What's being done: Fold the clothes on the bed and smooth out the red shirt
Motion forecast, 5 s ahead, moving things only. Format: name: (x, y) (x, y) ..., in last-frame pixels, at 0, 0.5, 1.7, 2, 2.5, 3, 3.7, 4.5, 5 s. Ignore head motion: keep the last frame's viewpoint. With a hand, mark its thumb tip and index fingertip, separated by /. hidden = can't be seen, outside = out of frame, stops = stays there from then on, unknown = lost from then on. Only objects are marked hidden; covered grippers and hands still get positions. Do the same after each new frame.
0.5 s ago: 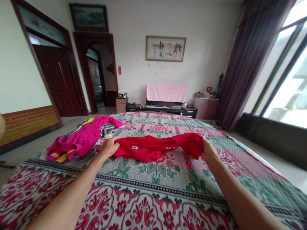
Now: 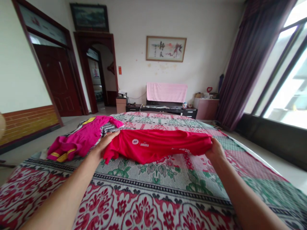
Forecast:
red T-shirt: (158, 144) (158, 149) (154, 151) (152, 154) (151, 154) (153, 151) (154, 152) (161, 149) (161, 151)
left hand: (120, 132)/(122, 133) (120, 138)/(122, 138) (127, 138)/(128, 142) (131, 146)/(128, 151) (126, 150)/(127, 149) (124, 146)/(126, 147) (142, 139)/(145, 136) (123, 135)/(127, 131) (113, 137)/(112, 133)
right hand: (206, 136)/(207, 137) (206, 141)/(205, 138) (192, 137)/(189, 136) (190, 141)/(188, 139) (160, 151)/(158, 149) (169, 140)/(166, 140) (162, 142)/(160, 145) (209, 125)/(212, 127) (210, 137)/(211, 138)

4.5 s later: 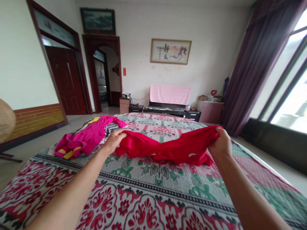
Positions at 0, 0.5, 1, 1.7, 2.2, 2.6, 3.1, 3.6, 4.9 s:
red T-shirt: (164, 151) (164, 153) (166, 153) (163, 149) (162, 155) (162, 155) (161, 151) (161, 155) (168, 108)
left hand: (128, 135)/(130, 131) (117, 137)/(116, 133) (129, 155)/(132, 147) (127, 141)/(130, 140) (128, 149)/(132, 143) (129, 147)/(131, 146) (123, 134)/(123, 133) (125, 153)/(128, 145) (135, 107)/(136, 105)
right hand: (215, 129)/(217, 131) (215, 142)/(216, 143) unknown

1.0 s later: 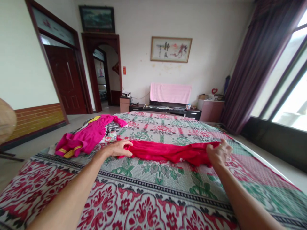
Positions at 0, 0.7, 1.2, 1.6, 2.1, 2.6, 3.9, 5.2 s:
red T-shirt: (166, 152) (163, 148) (162, 153) (162, 153) (161, 150) (162, 153) (169, 106) (165, 141)
left hand: (130, 154)/(133, 146) (127, 139)/(130, 139) (128, 148)/(132, 141) (129, 146)/(131, 145) (123, 133)/(123, 132) (126, 152)/(129, 144) (135, 105)/(136, 104) (115, 147)/(116, 149)

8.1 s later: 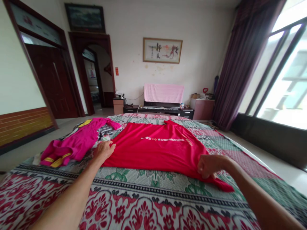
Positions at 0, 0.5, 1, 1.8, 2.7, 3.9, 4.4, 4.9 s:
left hand: (114, 145)/(112, 143) (107, 146)/(105, 148) (106, 146)/(105, 144) (108, 162)/(109, 162) (114, 154)/(115, 154) (112, 141)/(110, 144) (114, 139)/(115, 142) (118, 142)/(119, 146)
right hand: (208, 177)/(208, 177) (188, 156)/(187, 158) (198, 160)/(197, 164) (213, 175)/(209, 176) (209, 158)/(208, 160) (203, 148)/(208, 153) (202, 148)/(205, 152) (202, 148)/(205, 152)

